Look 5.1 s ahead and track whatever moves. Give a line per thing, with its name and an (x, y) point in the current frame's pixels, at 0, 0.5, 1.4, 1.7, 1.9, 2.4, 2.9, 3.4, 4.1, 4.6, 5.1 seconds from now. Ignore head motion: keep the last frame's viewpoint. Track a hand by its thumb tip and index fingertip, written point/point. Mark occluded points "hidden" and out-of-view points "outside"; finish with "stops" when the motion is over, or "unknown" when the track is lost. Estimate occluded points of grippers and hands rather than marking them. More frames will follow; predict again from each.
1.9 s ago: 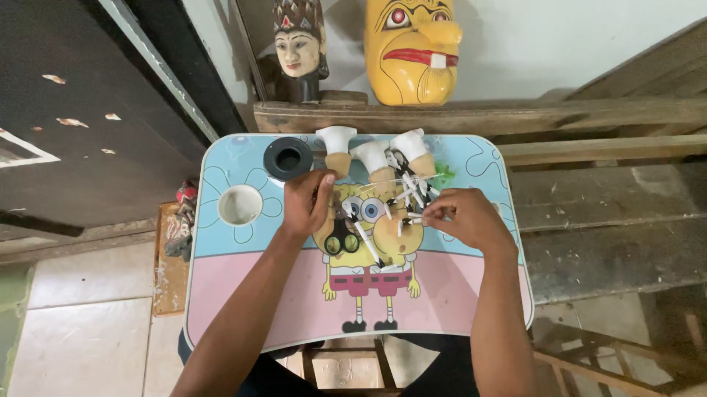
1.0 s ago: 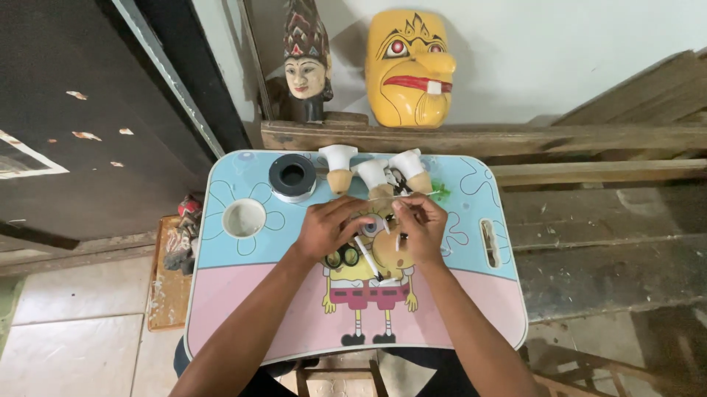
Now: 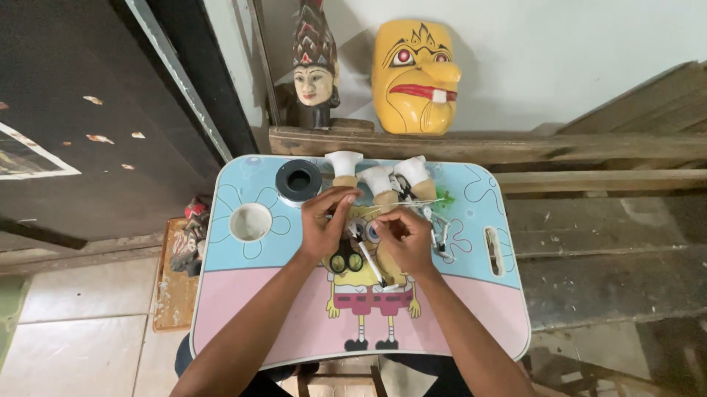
white and tan wooden puppet torso: (416, 176) (416, 176) (416, 176) (416, 176) (416, 176) (416, 176) (416, 176) (416, 176) (416, 176) (420, 172) (430, 202)
thin white string: (381, 205) (378, 204) (372, 216) (374, 214) (375, 213) (378, 210) (377, 210) (377, 210) (386, 205) (383, 207) (376, 207)
left hand: (354, 193)/(362, 191) (369, 205)/(369, 201) (373, 220)/(376, 216) (374, 225)/(373, 220) (374, 224)/(374, 217) (375, 216)/(377, 210) (376, 213)/(383, 207) (374, 209)/(379, 209) (371, 210)/(374, 209) (370, 208)/(373, 207) (362, 203)/(366, 201)
right hand: (373, 220)/(376, 219) (390, 213)/(390, 202) (376, 215)/(376, 210) (377, 215)/(379, 211) (378, 213)/(378, 210) (381, 210)/(380, 207) (383, 210)/(383, 209) (382, 210)/(381, 209) (425, 189)/(436, 173) (420, 192)/(439, 177) (402, 218)/(429, 188)

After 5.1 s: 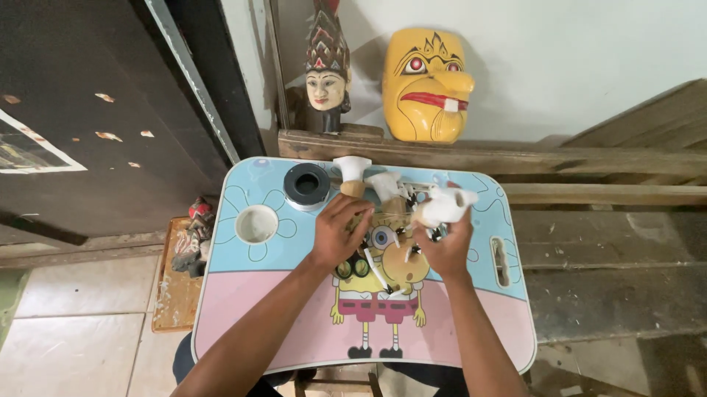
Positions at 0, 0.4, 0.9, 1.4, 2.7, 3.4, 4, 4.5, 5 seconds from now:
white and tan wooden puppet torso: (441, 210) (395, 218) (397, 217) (396, 218) (394, 216) (401, 212) stops
right hand: (410, 224)/(439, 195) (384, 245)/(388, 218) (387, 244)/(396, 217) (387, 243)/(397, 214) (389, 244)/(400, 210) (391, 240)/(405, 208) (392, 240)/(404, 208) (391, 240)/(405, 210) (393, 235)/(410, 207)

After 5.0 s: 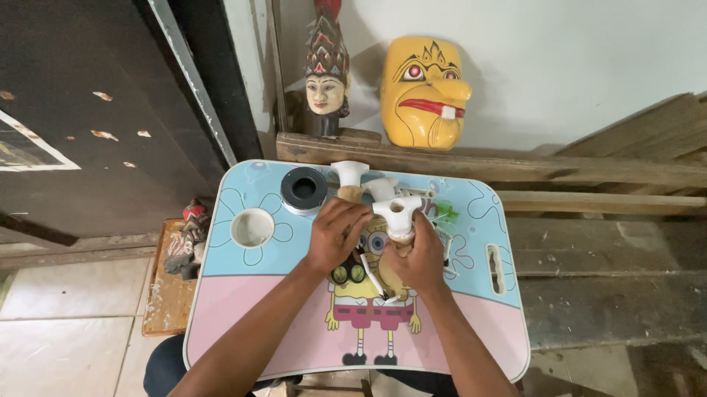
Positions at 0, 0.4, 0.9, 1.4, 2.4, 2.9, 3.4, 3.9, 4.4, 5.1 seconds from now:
left hand: (371, 215)/(373, 208) (366, 214)/(369, 208) (372, 221)/(376, 208) (372, 219)/(379, 210) (376, 223)/(377, 210) (376, 226)/(382, 224) (375, 223)/(377, 217) (375, 220)/(380, 217) (371, 221)/(379, 220) (379, 225)/(382, 222)
right hand: (390, 241)/(408, 213) (388, 241)/(406, 213) (385, 243)/(407, 208) (381, 234)/(397, 212) (386, 223)/(394, 213) (396, 217)/(399, 216) (405, 215)/(404, 210) (400, 219)/(399, 211) (394, 218)/(400, 210) (412, 214)/(406, 214)

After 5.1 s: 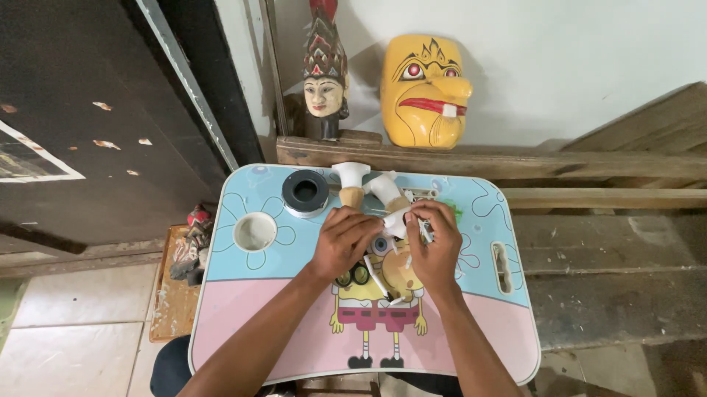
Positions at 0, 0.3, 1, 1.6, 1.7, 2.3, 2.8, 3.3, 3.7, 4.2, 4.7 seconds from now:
thin white string: hidden hidden hidden hidden hidden hidden hidden hidden (431, 202) (434, 221) (426, 210)
right hand: (413, 214)/(407, 215) (415, 212)/(413, 214) (415, 210)/(414, 214) (414, 210)/(409, 217) (413, 210)/(409, 217) (414, 213)/(407, 214) (413, 221)/(418, 217) (416, 219)/(419, 215) (438, 201)/(435, 197) (450, 215)/(442, 205) (437, 207)/(438, 207)

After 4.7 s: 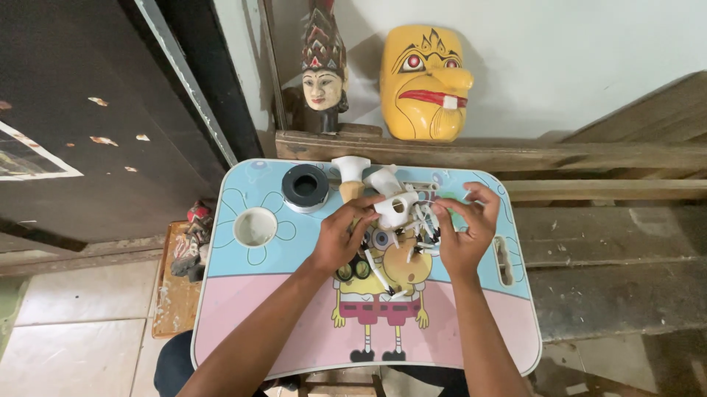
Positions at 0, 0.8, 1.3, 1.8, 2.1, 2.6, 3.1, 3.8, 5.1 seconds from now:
white and tan wooden puppet torso: (397, 211) (395, 211) (394, 211) (396, 213) (399, 218) (398, 220) (397, 221) (391, 229) (387, 235)
thin white string: (426, 203) (438, 205) (432, 201) (425, 203) (425, 204) (437, 205) (449, 206) (436, 204) (405, 215)
left hand: (376, 215)/(372, 216) (375, 214)/(372, 217) (375, 215)/(373, 216) (375, 217)/(374, 217) (379, 220)/(379, 223) (377, 221)/(378, 224) (381, 222)/(381, 224) (388, 219)/(386, 222) (384, 217)/(384, 218)
right hand: (437, 200)/(438, 200) (439, 214)/(444, 216) (435, 208)/(440, 194) (433, 209)/(427, 207) (427, 206)/(421, 203) (421, 206)/(415, 202) (409, 215)/(407, 208) (399, 217)/(396, 212) (431, 209)/(423, 205)

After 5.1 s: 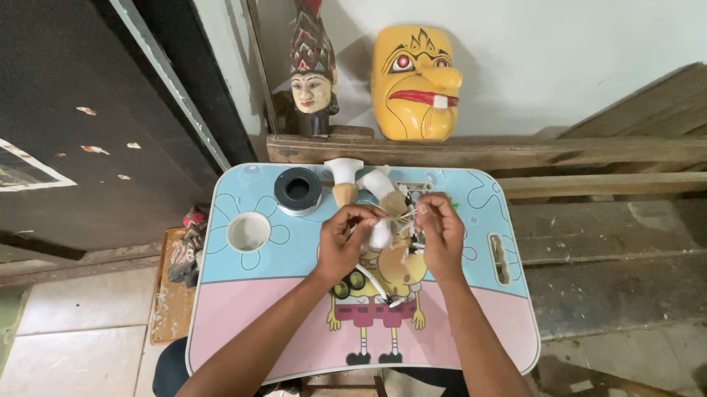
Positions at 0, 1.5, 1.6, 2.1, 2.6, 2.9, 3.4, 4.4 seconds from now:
thin white string: (398, 216) (384, 220) (383, 220) (382, 222) (392, 207) (388, 215) (386, 219) (380, 217)
left hand: (376, 218)/(376, 219) (387, 228)/(380, 209) (389, 230)/(386, 215) (389, 230)/(391, 222) (380, 223)/(383, 218) (385, 222)/(387, 218) (388, 227)/(390, 217) (377, 217)/(377, 212)
right hand: (424, 209)/(416, 205) (393, 215)/(388, 215) (390, 216)/(384, 216) (390, 219)/(383, 217) (407, 210)/(413, 190) (384, 219)/(385, 208) (388, 214)/(387, 211) (386, 220)/(382, 215)

